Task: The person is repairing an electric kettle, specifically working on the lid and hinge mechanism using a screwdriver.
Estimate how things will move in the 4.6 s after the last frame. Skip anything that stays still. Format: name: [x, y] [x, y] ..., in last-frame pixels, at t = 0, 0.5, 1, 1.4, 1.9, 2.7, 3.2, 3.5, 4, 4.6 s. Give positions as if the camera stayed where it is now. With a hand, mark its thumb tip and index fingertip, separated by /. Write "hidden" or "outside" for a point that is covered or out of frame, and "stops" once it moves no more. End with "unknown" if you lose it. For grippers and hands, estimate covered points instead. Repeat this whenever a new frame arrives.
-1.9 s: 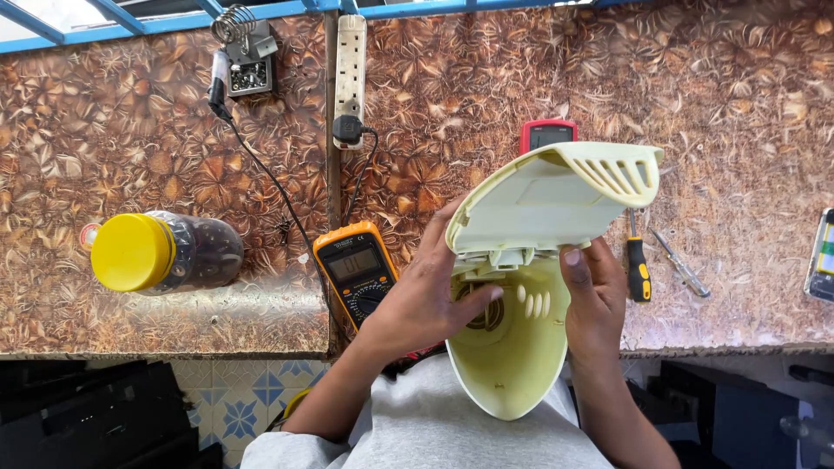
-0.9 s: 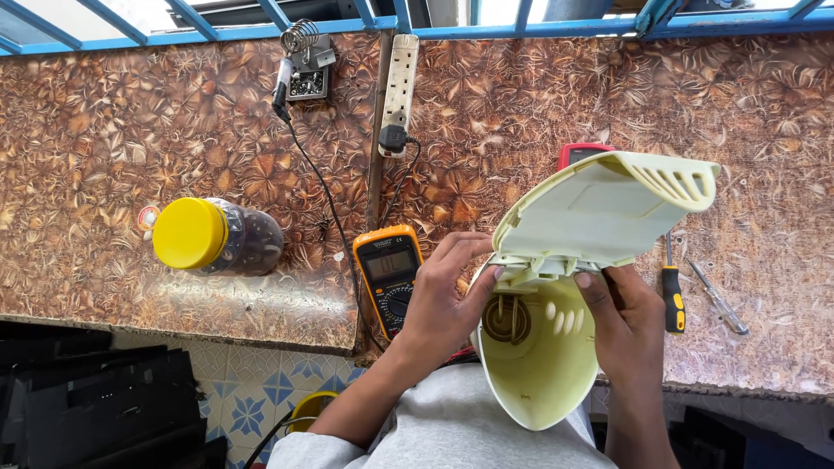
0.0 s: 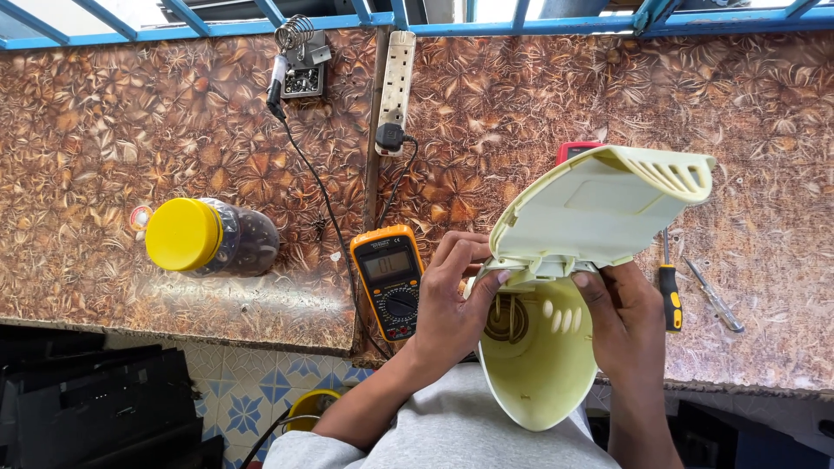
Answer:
left hand: [504, 268]/[498, 259] [506, 270]/[507, 252] [521, 271]/[517, 258] [519, 273]/[520, 258] [526, 272]/[528, 242] [531, 269]/[532, 240] [537, 264]/[534, 245] [532, 266]/[531, 247] [509, 267]/[497, 269] [501, 265]/[497, 251]
right hand: [581, 274]/[584, 281] [583, 275]/[583, 282] [566, 276]/[578, 251] [567, 274]/[579, 249] [563, 276]/[580, 242] [565, 280]/[571, 251] [567, 271]/[568, 256] [564, 275]/[567, 273] [562, 275]/[564, 276] [558, 274]/[573, 280]

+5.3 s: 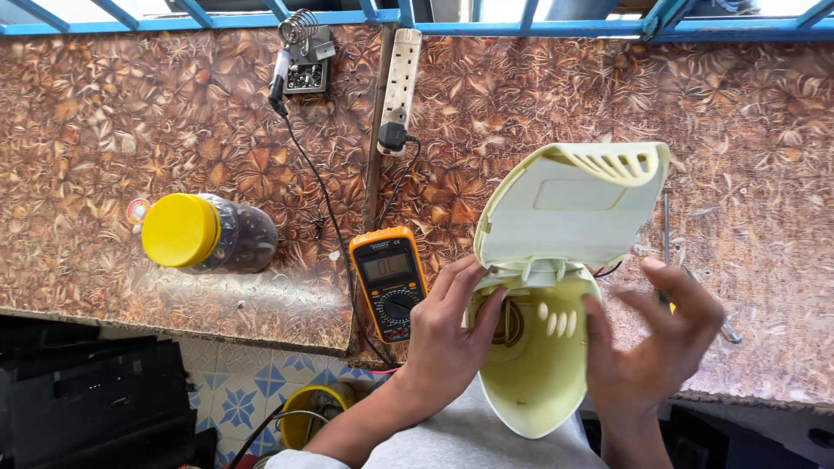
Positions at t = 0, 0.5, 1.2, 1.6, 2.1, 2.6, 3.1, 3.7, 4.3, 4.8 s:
pale green electric kettle: [542, 289] [535, 285] [506, 291] [524, 288] [546, 283] [546, 283] [554, 280] [527, 277] [524, 299] [541, 298]
left hand: [497, 289]/[491, 269] [477, 289]/[486, 270] [484, 296]/[481, 267] [488, 286]/[487, 266] [510, 276]/[506, 249] [519, 272]/[512, 234] [526, 288]/[523, 228] [534, 201]/[554, 187] [571, 175]/[589, 163] [539, 209]/[540, 178]
right hand: [592, 291]/[616, 292] [507, 297]/[490, 269] [488, 273]/[490, 271] [523, 298]/[504, 302] [554, 286]/[570, 278] [570, 281]/[574, 258] [583, 273]/[577, 250] [607, 255]/[568, 238] [587, 254]/[555, 245] [574, 265]/[555, 284]

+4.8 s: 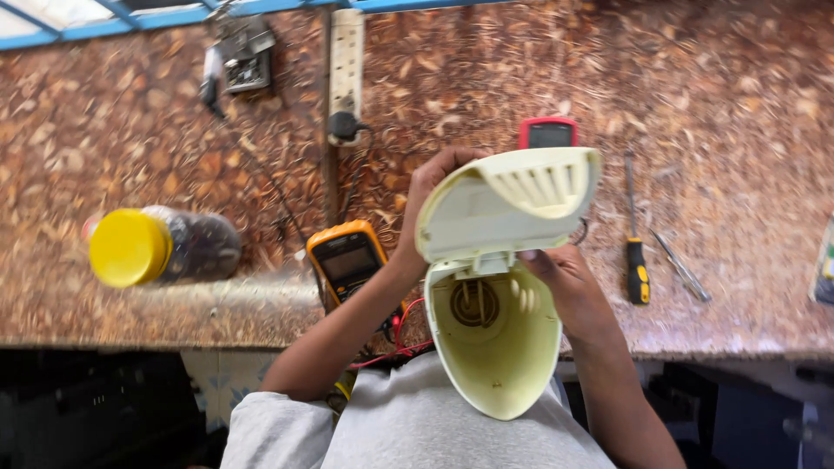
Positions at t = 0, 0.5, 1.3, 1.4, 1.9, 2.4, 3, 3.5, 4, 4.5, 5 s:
pale green electric kettle: [495, 280] [499, 278] [490, 278] [497, 280] [498, 275] [503, 278] [502, 279] [499, 235] [510, 227] [510, 224] [501, 285]
left hand: [487, 189]/[486, 156] [435, 258]/[468, 236] [432, 257]/[469, 249] [439, 261]/[472, 264] [457, 256]/[488, 259] [472, 263]/[490, 241] [482, 292]/[446, 210] [490, 230]/[484, 198] [504, 218]/[500, 186] [507, 214]/[509, 188] [484, 243]/[506, 175]
right hand: [522, 244]/[507, 265] [546, 246]/[529, 256] [520, 249]/[522, 264] [526, 254]/[512, 279] [499, 262]/[503, 227] [498, 260]/[511, 221] [539, 279]/[537, 237] [530, 220]/[521, 188] [532, 196]/[507, 167] [520, 227]/[562, 158] [524, 237]/[572, 215]

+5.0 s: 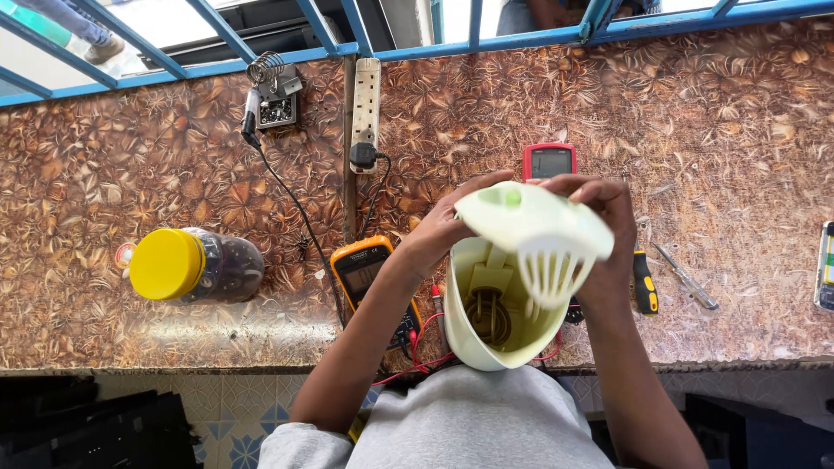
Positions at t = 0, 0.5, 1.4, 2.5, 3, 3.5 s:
pale green electric kettle: [515, 271] [532, 299] [507, 307] [516, 292] [528, 304] [499, 254]
left hand: [497, 231]/[513, 176] [443, 245]/[517, 199] [467, 244]/[509, 218] [457, 258]/[487, 217] [474, 276]/[500, 216] [471, 240]/[478, 208]
right hand: [533, 224]/[574, 203] [581, 265]/[575, 268] [548, 346]/[502, 331] [549, 209]/[524, 185] [658, 264]/[633, 236] [559, 196]/[537, 170]

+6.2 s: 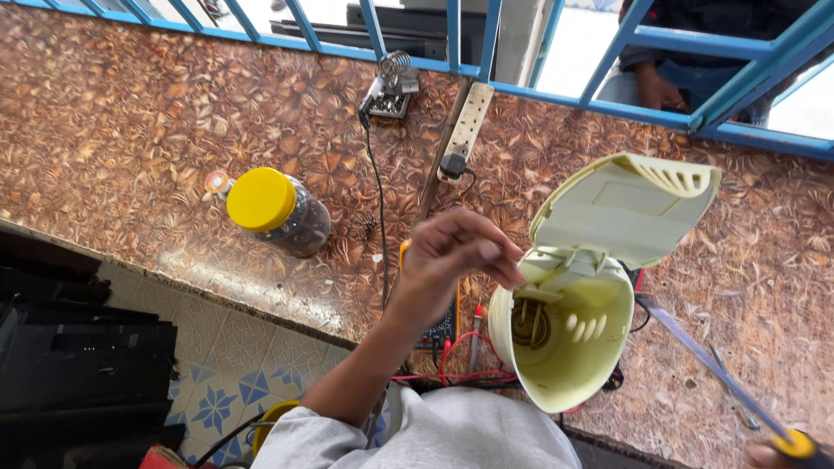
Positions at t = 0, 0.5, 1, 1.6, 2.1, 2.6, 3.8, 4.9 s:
black and yellow screwdriver: hidden [718, 426] [724, 426] [736, 425] [756, 429] outside [674, 296] [674, 296]
small metal screw: hidden hidden [560, 266] [588, 267] [614, 269] [527, 298] [613, 330] [647, 315]
left hand: [490, 245]/[500, 236] [529, 268]/[540, 267] [548, 261]/[557, 261] [576, 264]/[593, 267] [590, 281]/[609, 267] [539, 305]/[572, 272] [618, 333]/[651, 302] [584, 296]/[606, 293]

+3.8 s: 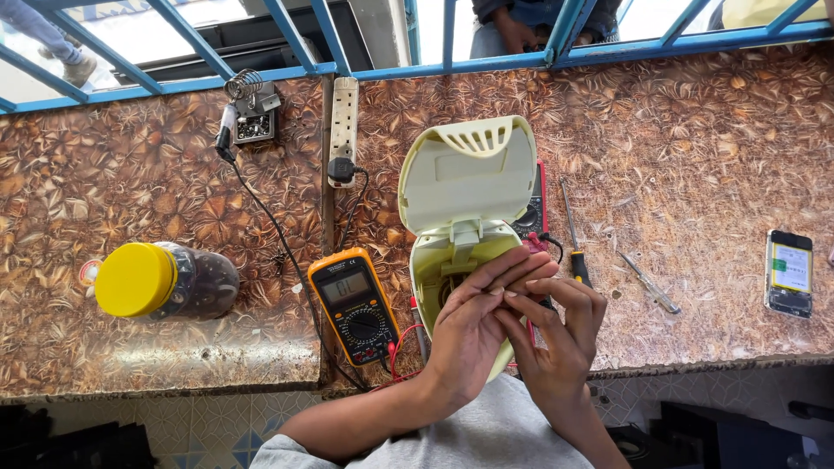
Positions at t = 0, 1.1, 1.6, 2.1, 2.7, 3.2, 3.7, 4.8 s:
black and yellow screwdriver: [576, 255] [576, 255] [576, 255] [576, 255] [576, 255] [576, 255] [576, 255] [632, 225]
small metal screw: [502, 292] [539, 260] hidden hidden hidden [504, 226] hidden [498, 230]
left hand: [505, 294]/[528, 252] [462, 272]/[477, 263] [477, 253]/[493, 216] [473, 277]/[475, 273] [466, 259]/[476, 262] [475, 265]/[488, 220] [472, 267]/[489, 222] [463, 284]/[495, 234]
right hand: [502, 308]/[509, 294] [547, 241]/[542, 238] [516, 222]/[519, 222] [513, 213]/[505, 212] [502, 216]/[496, 200] [503, 232]/[510, 216] [574, 261]/[595, 246] [759, 234]/[752, 223]

